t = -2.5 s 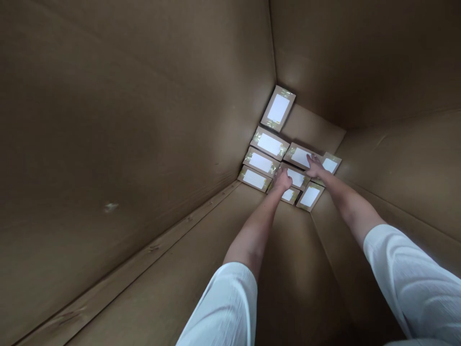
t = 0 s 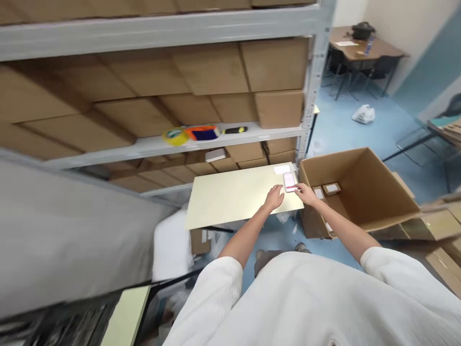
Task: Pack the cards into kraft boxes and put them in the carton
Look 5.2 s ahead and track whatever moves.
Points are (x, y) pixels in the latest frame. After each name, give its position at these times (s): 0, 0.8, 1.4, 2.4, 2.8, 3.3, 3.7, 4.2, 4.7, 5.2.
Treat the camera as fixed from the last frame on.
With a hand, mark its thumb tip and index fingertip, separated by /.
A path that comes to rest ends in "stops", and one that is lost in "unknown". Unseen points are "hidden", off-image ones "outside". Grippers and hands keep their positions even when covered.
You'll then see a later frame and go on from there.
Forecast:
pink illustrated card pack: hidden outside outside outside outside outside outside (87, 247) (191, 204) (206, 194)
left hand: (282, 194)/(284, 186) (148, 269)/(146, 257) outside outside outside outside outside (81, 258)/(85, 250) (186, 209)/(191, 202) (201, 203)/(207, 199)
right hand: (295, 190)/(291, 187) (159, 254)/(154, 254) outside outside outside outside outside (104, 237)/(109, 234) (205, 198)/(205, 198) (221, 201)/(220, 201)

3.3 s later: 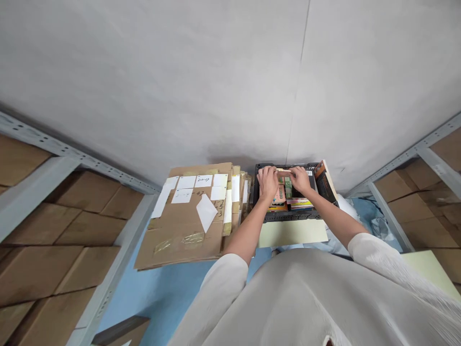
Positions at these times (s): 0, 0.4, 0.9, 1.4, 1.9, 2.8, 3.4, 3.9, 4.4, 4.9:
pink illustrated card pack: (284, 172) (326, 172) (419, 241) (451, 301) (444, 297) (429, 291) (431, 293) (438, 294) (420, 275) (417, 274)
left hand: (276, 172)/(278, 169) (316, 172)/(318, 170) (402, 232)/(406, 230) (430, 282)/(439, 286) (419, 278)/(425, 285) (406, 291)/(413, 292) (406, 293)/(410, 292) (424, 294)/(425, 291) (406, 270)/(410, 269) (400, 275)/(406, 274)
right hand: (290, 173)/(286, 171) (334, 174)/(330, 171) (428, 249)/(419, 241) outside/(451, 305) (439, 317)/(430, 307) (419, 305)/(419, 301) (420, 299)/(424, 300) (431, 301)/(431, 301) (412, 285)/(408, 279) (408, 286)/(407, 282)

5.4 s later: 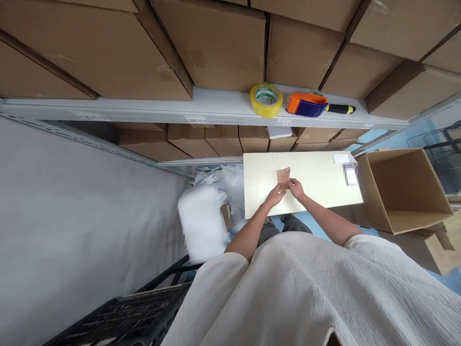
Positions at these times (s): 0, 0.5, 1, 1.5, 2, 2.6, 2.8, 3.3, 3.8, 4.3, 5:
pink illustrated card pack: (284, 178) (269, 179) (269, 180) (265, 175) (258, 169) (254, 168) stops
left hand: (284, 190)/(283, 183) (265, 189)/(265, 183) (269, 205)/(269, 194) (265, 200)/(264, 186) (260, 192)/(257, 178) (263, 190)/(262, 178) (273, 187)/(273, 176) (295, 184)/(295, 174) (314, 180)/(311, 171) (323, 167)/(321, 158) (320, 165)/(317, 156)
right hand: (287, 181)/(286, 180) (277, 192)/(272, 189) (280, 204)/(273, 193) (275, 200)/(271, 186) (267, 194)/(265, 179) (275, 191)/(273, 177) (285, 190)/(284, 177) (304, 187)/(303, 176) (325, 181)/(322, 172) (342, 153)/(335, 147) (335, 114)/(331, 110)

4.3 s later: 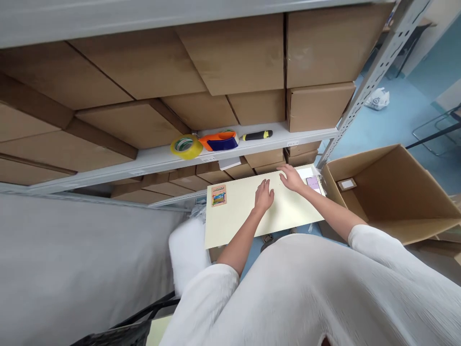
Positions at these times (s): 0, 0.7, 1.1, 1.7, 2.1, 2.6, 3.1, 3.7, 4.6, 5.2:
black and yellow utility knife: (257, 136) (252, 136) (256, 139) (295, 182) (303, 199) (306, 202) (306, 200) (308, 209) stops
orange and blue tape dispenser: (220, 141) (220, 141) (220, 141) (220, 141) (220, 141) (220, 141) (220, 141) (220, 141) (229, 154) (284, 194)
left hand: (271, 189)/(270, 180) (261, 189)/(260, 180) (265, 191)/(265, 182) (274, 198)/(275, 191) (277, 205)/(278, 198) (280, 207)/(280, 201) (278, 206)/(278, 199) (255, 206)/(256, 198) (247, 208)/(250, 202) (264, 211)/(267, 205)
right hand: (281, 174)/(275, 168) (260, 139)/(258, 136) (267, 143)/(262, 139) (298, 188)/(298, 185) (306, 206)/(306, 204) (308, 209)/(309, 206) (305, 202)/(305, 200) (253, 163)/(249, 154) (244, 162)/(241, 157) (288, 203)/(287, 201)

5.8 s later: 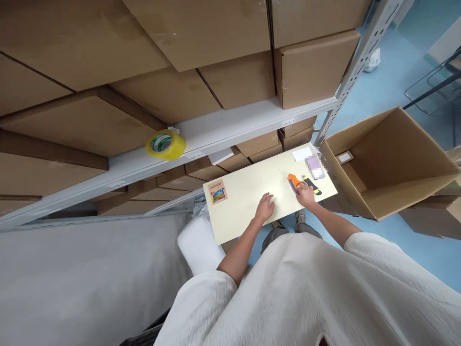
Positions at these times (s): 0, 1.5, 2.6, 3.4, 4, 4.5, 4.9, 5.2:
left hand: (272, 203)/(274, 196) (256, 221)/(252, 211) (196, 324)/(185, 320) (179, 312)/(172, 305) (191, 269)/(187, 265) (203, 247)/(201, 245) (205, 242)/(205, 240) (205, 243)/(204, 240)
right hand: (298, 193)/(295, 190) (267, 204)/(263, 200) (191, 304)/(187, 301) (177, 295)/(176, 292) (190, 244)/(191, 241) (200, 225)/(201, 222) (198, 224)/(197, 221) (197, 226)/(197, 224)

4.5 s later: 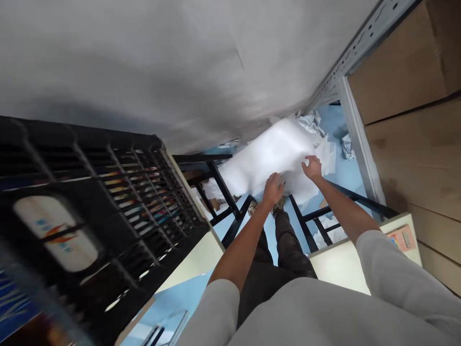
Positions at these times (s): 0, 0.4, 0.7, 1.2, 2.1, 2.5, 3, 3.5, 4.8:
white foam wrap sheet: hidden hidden hidden hidden (277, 163) (275, 166) (281, 162) (331, 213) (363, 290)
left hand: (282, 182)/(282, 174) (285, 180)/(284, 173) (285, 181)/(286, 174) (282, 185)/(282, 177) (279, 188)/(281, 180) (274, 185)/(275, 177) (279, 188)/(282, 177) (312, 231)/(321, 214) (336, 288)/(341, 275)
right hand: (303, 162)/(304, 158) (300, 152)/(303, 146) (301, 154)/(301, 150) (291, 160)/(290, 154) (281, 162)/(286, 159) (282, 161)/(282, 161) (294, 160)/(288, 156) (350, 227)/(349, 210) (353, 311)/(355, 294)

